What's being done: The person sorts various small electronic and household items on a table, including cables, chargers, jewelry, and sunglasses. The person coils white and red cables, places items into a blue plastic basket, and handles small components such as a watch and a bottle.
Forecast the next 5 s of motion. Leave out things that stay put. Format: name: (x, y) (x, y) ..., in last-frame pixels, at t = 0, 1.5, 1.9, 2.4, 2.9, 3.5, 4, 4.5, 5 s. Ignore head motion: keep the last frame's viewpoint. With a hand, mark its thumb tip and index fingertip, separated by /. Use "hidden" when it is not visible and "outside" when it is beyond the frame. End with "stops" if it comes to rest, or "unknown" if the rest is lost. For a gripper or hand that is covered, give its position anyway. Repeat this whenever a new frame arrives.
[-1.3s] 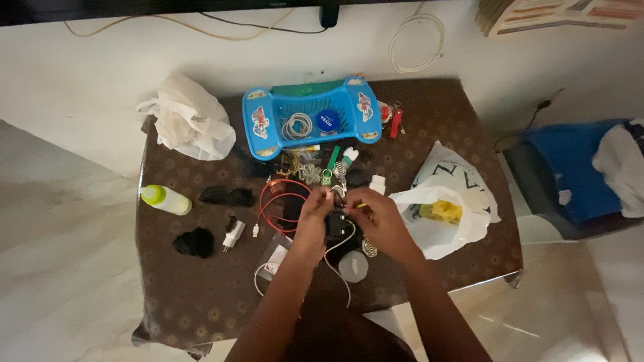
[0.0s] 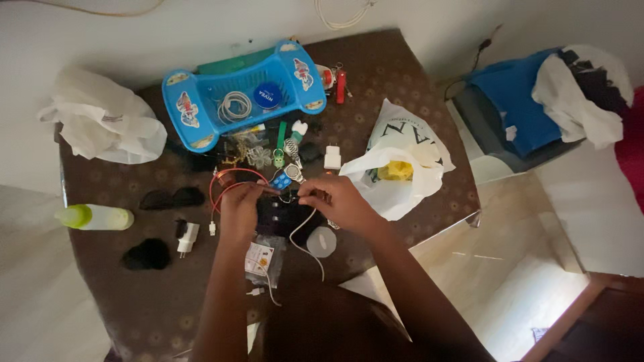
black charger with cable: (274, 213) (183, 266) (204, 250) (224, 253) (223, 288) (184, 296) (223, 253) (256, 208) (255, 201)
left hand: (260, 184)/(273, 188) (172, 250)/(190, 208) (181, 233)/(184, 179) (239, 211)/(215, 174) (252, 254)/(270, 236) (195, 260)/(198, 258) (209, 214)/(213, 189) (216, 210)/(244, 200) (250, 206)/(253, 206)
right hand: (302, 203)/(302, 194) (351, 152)/(353, 173) (362, 144)/(366, 129) (268, 223)/(263, 180) (230, 234)/(217, 209) (358, 134)/(350, 133) (292, 206)/(289, 168) (267, 206)/(265, 185) (261, 212)/(256, 205)

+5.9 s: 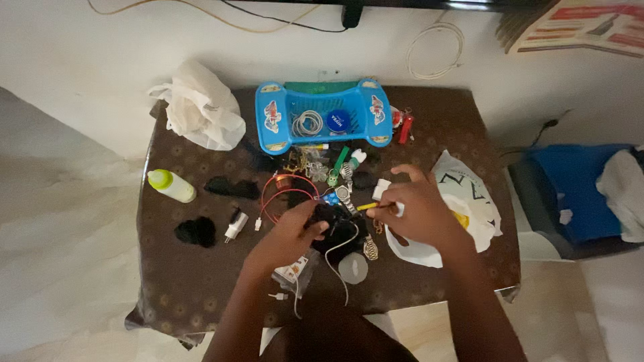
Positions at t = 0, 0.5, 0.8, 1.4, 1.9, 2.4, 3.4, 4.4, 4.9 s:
black charger with cable: (324, 218) (281, 206) (266, 202) (330, 207) (326, 196) (297, 197) (272, 195) (202, 194) (260, 197)
left hand: (326, 222)/(324, 205) (276, 214)/(277, 181) (264, 213)/(266, 195) (356, 214)/(353, 205) (353, 195)/(353, 196) (293, 167)/(296, 176) (267, 163)/(275, 180) (180, 166)/(201, 180) (242, 186)/(261, 181)
right hand: (369, 217)/(384, 211) (418, 205)/(446, 197) (417, 187)/(420, 178) (375, 203)/(377, 188) (375, 207)/(369, 195) (398, 199)/(389, 193) (437, 204)/(446, 222) (424, 206)/(412, 198) (406, 195)/(413, 185)

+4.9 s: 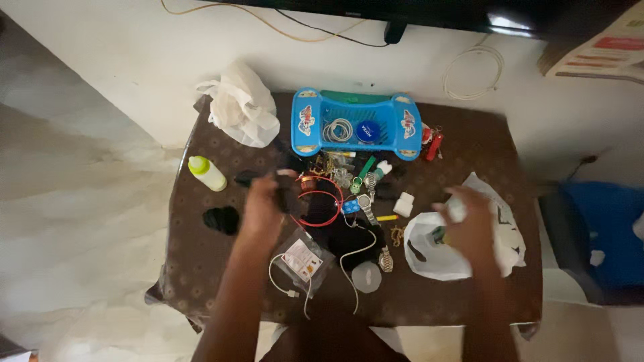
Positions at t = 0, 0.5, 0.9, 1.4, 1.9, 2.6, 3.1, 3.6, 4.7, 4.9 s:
black charger with cable: (286, 193) (328, 196) (342, 214) (347, 233) (347, 200) (354, 203) (370, 224) (373, 229) (342, 173) (355, 184)
left hand: (270, 181)/(289, 178) (333, 196)/(330, 175) (341, 219)/(343, 195) (343, 234)/(354, 215) (338, 201)/(338, 182) (347, 203)/(344, 183) (366, 224)/(370, 202) (363, 229)/(374, 211) (344, 182)/(339, 163) (352, 191)/(348, 171)
right hand: (428, 208)/(435, 199) (334, 233)/(331, 225) (356, 214)/(359, 205) (361, 215)/(360, 208) (366, 213)/(361, 206) (368, 238)/(364, 221) (391, 229)/(391, 217) (390, 210)/(388, 203) (355, 244)/(349, 232) (369, 237)/(367, 229)

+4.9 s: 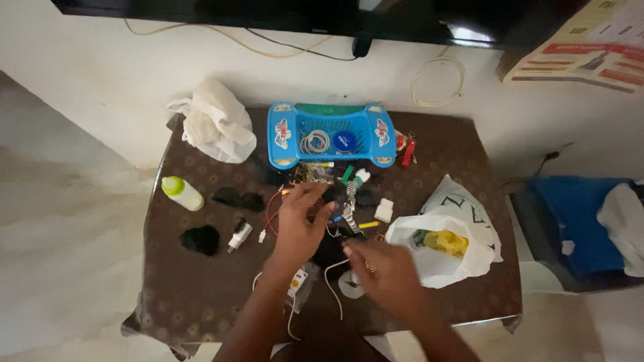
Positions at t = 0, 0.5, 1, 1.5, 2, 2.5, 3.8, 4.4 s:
black charger with cable: (333, 199) (359, 245) (358, 238) (341, 208) (353, 240) (345, 207) (354, 202) (340, 236)
left hand: (331, 206)/(325, 186) (351, 259)/(361, 229) (347, 244)/(354, 221) (328, 210)/(328, 193) (344, 241)/(348, 225) (335, 206)/(341, 192) (330, 220)/(333, 201) (333, 235)/(338, 216)
right hand: (349, 252)/(348, 243) (371, 239)/(371, 228) (366, 219)/(360, 215) (345, 238)/(339, 236) (369, 258)/(377, 250) (381, 230)/(381, 231) (386, 198)/(380, 186) (403, 165)/(393, 163)

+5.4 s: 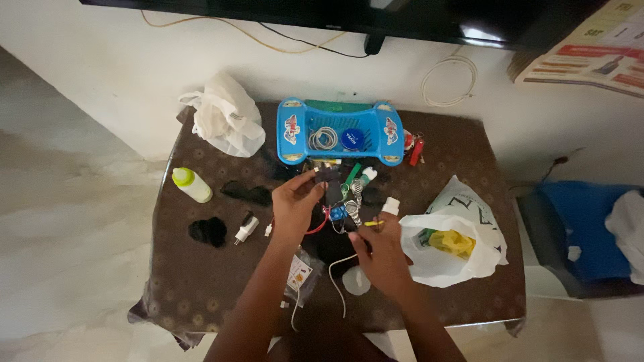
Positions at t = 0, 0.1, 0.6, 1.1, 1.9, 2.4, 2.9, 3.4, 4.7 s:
black charger with cable: (331, 186) (328, 188) (317, 175) (298, 173) (358, 250) (354, 250) (340, 189) (326, 184) (331, 174)
left hand: (322, 186)/(317, 173) (320, 188)/(315, 174) (309, 174)/(314, 170) (293, 170)/(287, 163) (348, 245)/(358, 224) (343, 244)/(353, 221) (329, 192)/(327, 175) (329, 183)/(319, 166) (321, 176)/(317, 162)
right hand: (352, 241)/(356, 237) (357, 240)/(364, 237) (354, 243)/(365, 255) (384, 263)/(391, 269) (408, 147)/(412, 140) (407, 150)/(400, 151) (333, 213)/(331, 220) (339, 237)/(342, 235) (347, 216)/(342, 209)

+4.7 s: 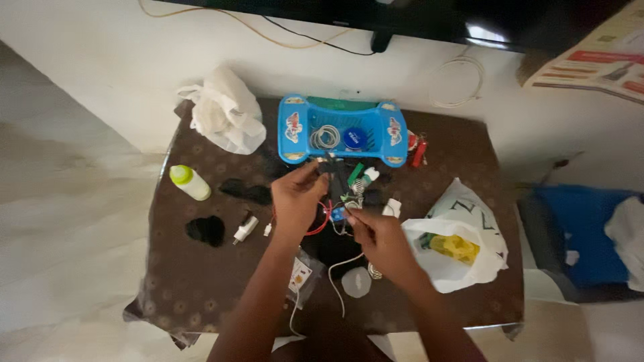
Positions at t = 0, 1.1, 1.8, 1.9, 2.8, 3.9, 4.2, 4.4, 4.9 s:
black charger with cable: (335, 176) (358, 202) (368, 215) (369, 221) (354, 196) (359, 185) (347, 185) (344, 176) (343, 173)
left hand: (324, 178)/(321, 163) (346, 202)/(348, 185) (359, 224)/(360, 198) (359, 230)/(361, 204) (350, 199)/(344, 183) (352, 196)/(347, 180) (347, 193)/(349, 182) (342, 182)/(343, 175) (337, 164)/(340, 168)
right hand: (350, 221)/(345, 213) (366, 214)/(354, 214) (396, 242)/(395, 237) (386, 241)/(391, 230) (358, 227)/(351, 224) (360, 189)/(366, 178) (349, 188)/(355, 172) (347, 184)/(348, 164) (343, 180)/(350, 158)

